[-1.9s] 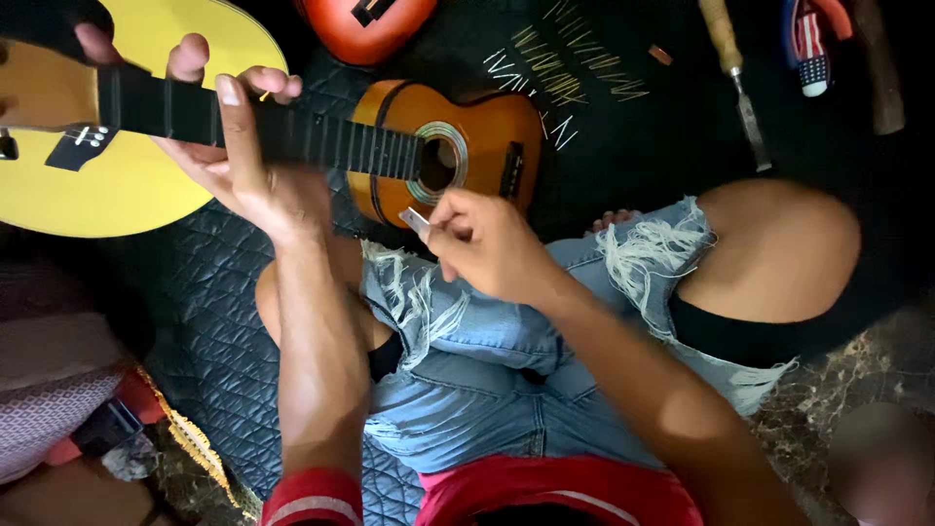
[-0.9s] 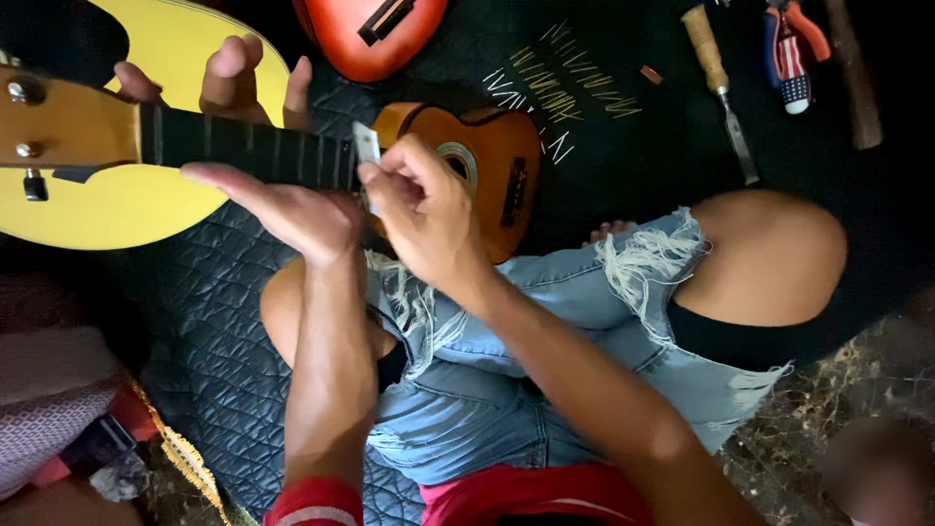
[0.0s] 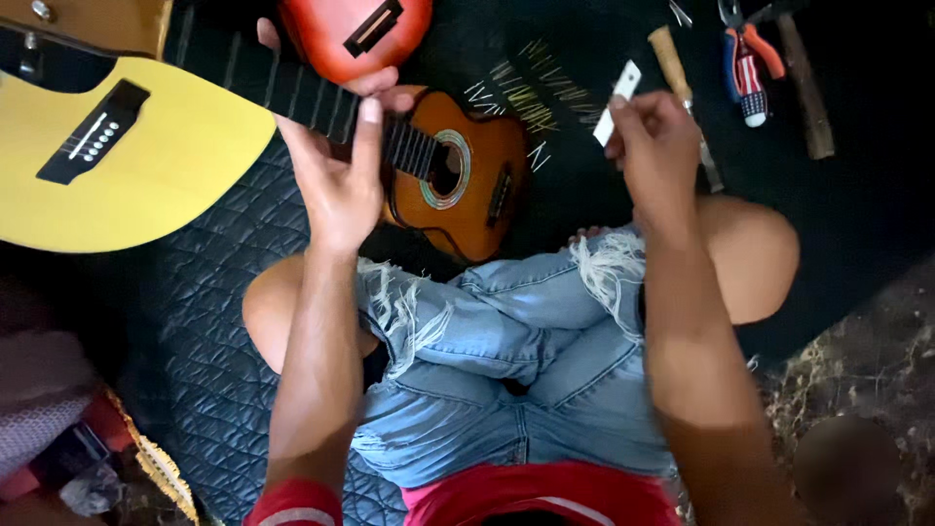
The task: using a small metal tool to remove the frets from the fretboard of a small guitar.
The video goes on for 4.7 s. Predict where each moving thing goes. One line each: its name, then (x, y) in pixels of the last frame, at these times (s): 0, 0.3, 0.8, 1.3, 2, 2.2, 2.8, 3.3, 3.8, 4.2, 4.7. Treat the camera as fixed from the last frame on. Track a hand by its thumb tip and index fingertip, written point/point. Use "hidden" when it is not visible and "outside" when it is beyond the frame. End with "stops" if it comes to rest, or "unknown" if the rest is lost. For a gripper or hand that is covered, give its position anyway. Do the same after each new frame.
small orange-brown guitar: (392, 140) (364, 155) (352, 192) (363, 199) (361, 322) (358, 308) (397, 170) (394, 143) (379, 132) stops
flat silver metal blade: (617, 102) (605, 106) (590, 112) (585, 115) (603, 132) (601, 123) (599, 128) (603, 119) (596, 102) (589, 108) (592, 113)
left hand: (370, 107)/(322, 66) (286, 96)/(278, 41) (235, 114)/(305, 86) (270, 79)/(299, 36) (246, 246)/(303, 171) (242, 216)/(288, 164) (402, 143)/(347, 69) (370, 107)/(341, 53) (342, 85)/(304, 39) (404, 140)/(302, 45) (423, 142)/(299, 58)
right hand: (616, 101)/(617, 120) (606, 102)/(609, 119) (592, 108)/(593, 124) (584, 112)/(589, 126) (605, 132)/(607, 153) (604, 121)/(606, 146) (596, 139)/(601, 138) (600, 128)/(603, 127) (594, 112)/(600, 111) (585, 118)/(590, 117) (591, 123)/(593, 126)

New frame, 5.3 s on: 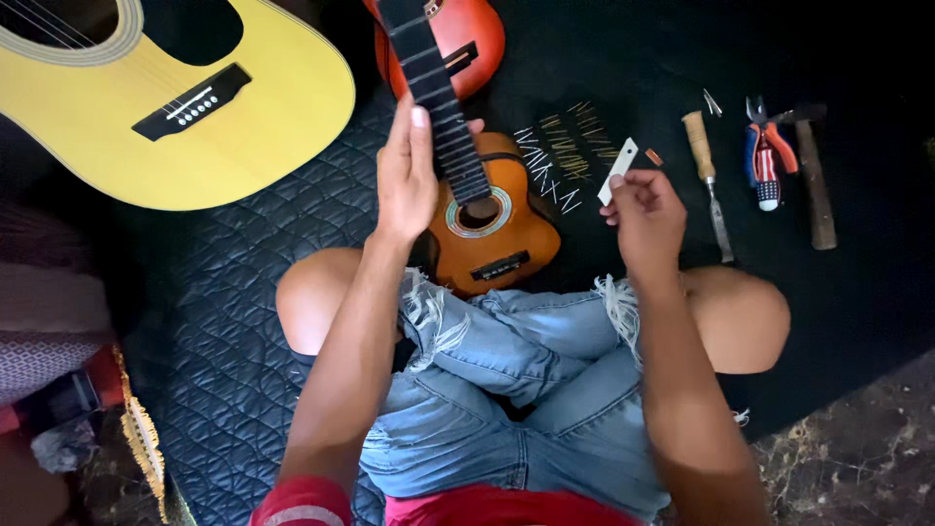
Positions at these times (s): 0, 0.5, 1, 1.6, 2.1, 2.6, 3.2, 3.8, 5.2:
small orange-brown guitar: (460, 164) (477, 159) (473, 167) (477, 156) (475, 164) (481, 158) (445, 147) (444, 133) (440, 163)
flat silver metal blade: (618, 171) (511, 102) (447, 125) (598, 203) (643, 178) (636, 183) (632, 182) (628, 184) (620, 186)
left hand: (420, 116)/(433, 79) (492, 185)/(453, 83) (440, 149)/(454, 97) (494, 183)/(441, 79) (470, 104)/(453, 75) (458, 91)/(468, 62) (408, 85)/(374, 36) (422, 83)/(393, 40) (377, 133)/(375, 48)
right hand: (614, 179)/(619, 181) (523, 125)/(523, 114) (473, 129)/(461, 120) (593, 207)/(595, 201) (644, 190)/(648, 184) (635, 193)/(641, 184) (633, 192)/(637, 186) (629, 192)/(633, 186) (627, 194)/(628, 191)

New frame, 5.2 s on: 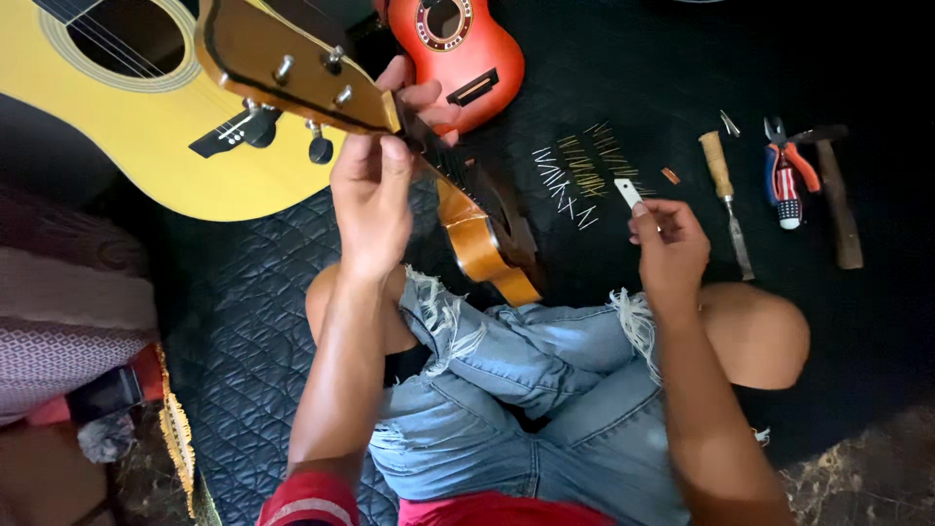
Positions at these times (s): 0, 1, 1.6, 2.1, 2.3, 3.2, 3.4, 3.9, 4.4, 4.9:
small orange-brown guitar: (453, 172) (458, 212) (445, 208) (449, 207) (453, 208) (448, 202) (444, 209) (455, 209) stops
flat silver metal blade: (633, 200) (514, 208) (444, 172) (442, 170) (445, 172) (434, 162) (435, 178) (458, 179) (448, 175) (452, 172)
left hand: (396, 145)/(399, 73) (385, 203)/(382, 143) (390, 202)/(377, 148) (414, 211)/(401, 191) (438, 215)/(425, 228) (423, 211)/(414, 221) (423, 216)/(415, 228) (420, 210)/(404, 160) (420, 216)/(415, 225) (418, 214)/(414, 226)
right hand: (639, 208)/(640, 206) (526, 208)/(529, 237) (456, 168)/(463, 208) (457, 168)/(465, 211) (460, 176)/(465, 221) (447, 158)/(459, 203) (449, 177)/(460, 220) (468, 172)/(481, 216) (460, 173)/(470, 212) (465, 167)/(476, 212)

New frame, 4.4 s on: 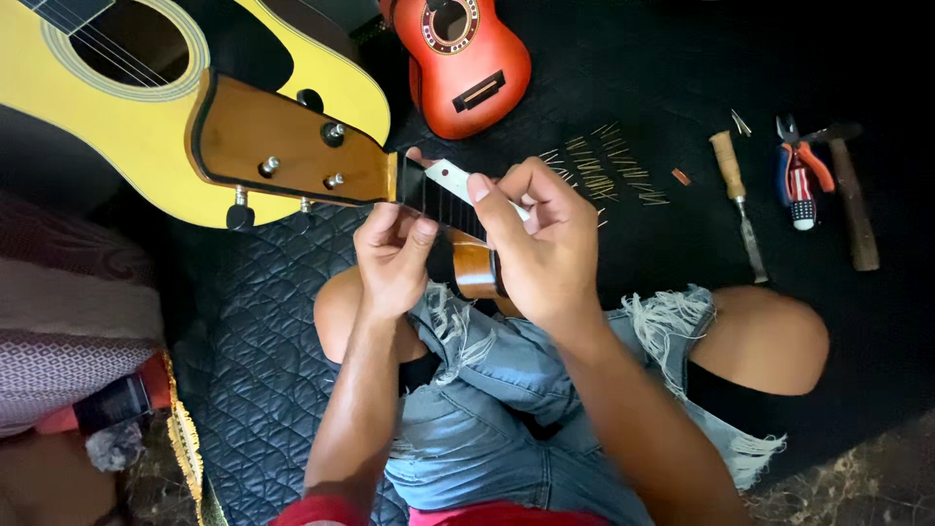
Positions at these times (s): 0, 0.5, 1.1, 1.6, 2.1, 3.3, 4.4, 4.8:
small orange-brown guitar: (466, 218) (467, 216) (457, 227) (468, 219) (464, 221) (455, 220) (445, 228) (446, 231)
flat silver metal blade: (465, 186) (469, 183) (460, 212) (489, 202) (471, 196) (506, 214) (464, 233) (466, 239)
left hand: (432, 223)/(426, 233) (429, 222)/(425, 234) (434, 220)/(422, 163) (429, 219)/(411, 161) (431, 221)/(415, 167) (362, 176)/(356, 146) (368, 229)/(383, 260) (376, 231)/(387, 263)
right hand: (478, 184)/(488, 223) (483, 177)/(494, 223) (480, 215)/(483, 249) (499, 201)/(508, 240) (483, 197)/(489, 230) (520, 228)/(519, 217) (467, 243)/(468, 249) (469, 255)/(470, 261)

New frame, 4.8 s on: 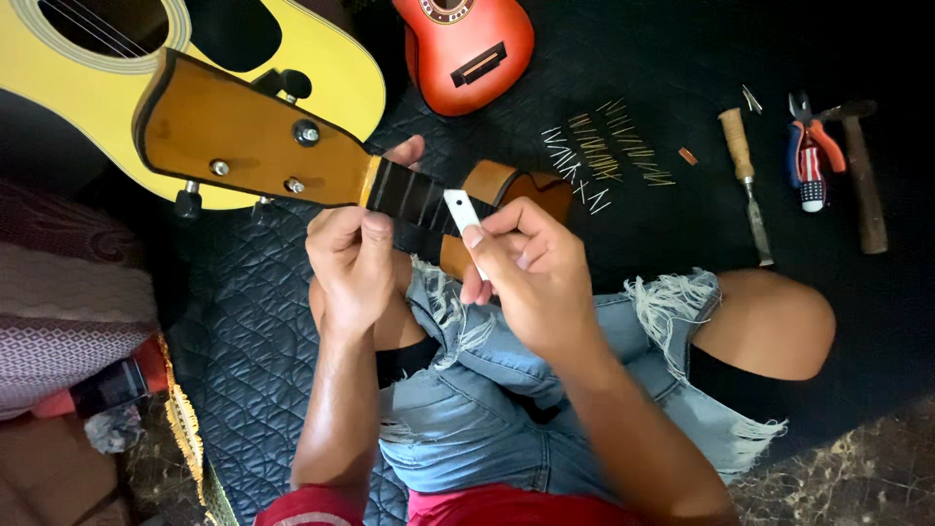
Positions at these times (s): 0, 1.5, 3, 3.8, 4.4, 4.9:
small orange-brown guitar: (444, 213) (464, 216) (458, 210) (456, 207) stops
flat silver metal blade: (466, 222) (452, 290) (491, 221) (501, 227) (487, 228) (499, 228)
left hand: (371, 213)/(383, 247) (380, 218)/(386, 238) (390, 210)/(414, 184) (386, 207)/(402, 167) (386, 209)/(397, 170) (431, 206)/(375, 138)
right hand: (468, 239)/(470, 245) (466, 315)/(463, 317) (493, 230)/(495, 234) (503, 240)/(504, 240) (488, 239)/(490, 241) (503, 246)/(502, 246)

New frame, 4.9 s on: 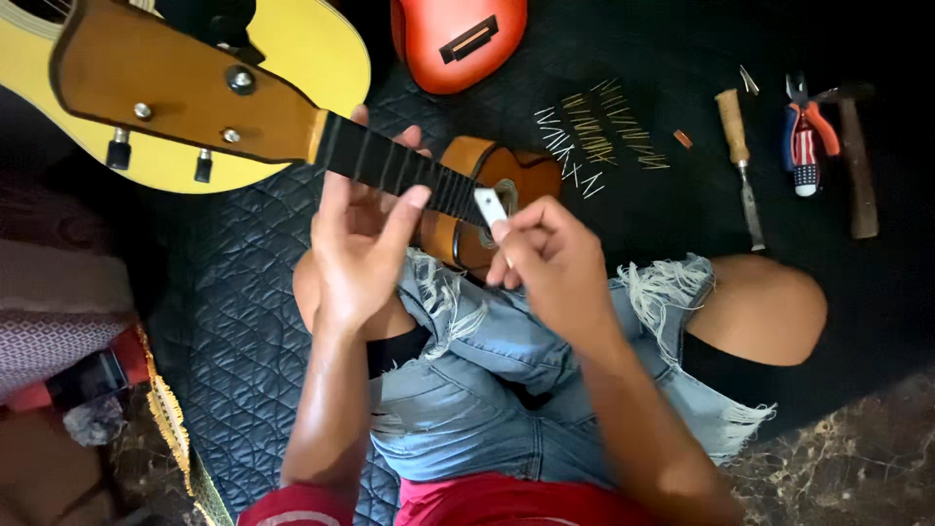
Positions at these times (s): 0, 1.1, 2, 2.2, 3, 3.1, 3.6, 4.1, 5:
flat silver metal blade: (494, 215) (459, 205) (482, 201) (477, 211) (491, 205) (489, 208) (509, 217) (499, 209) (503, 205)
left hand: (422, 192)/(361, 117) (394, 180)/(342, 119) (413, 185)/(362, 116) (415, 188)/(366, 120) (421, 190)/(371, 121) (421, 188)/(371, 118) (419, 188)/(365, 120) (426, 191)/(375, 120) (425, 187)/(378, 120)
right hand: (498, 233)/(496, 234) (458, 219)/(461, 221) (482, 212)/(483, 215) (478, 228)/(478, 229) (492, 214)/(492, 215) (491, 218)/(490, 221) (510, 231)/(512, 233) (499, 219)/(498, 221) (503, 215)/(501, 216)

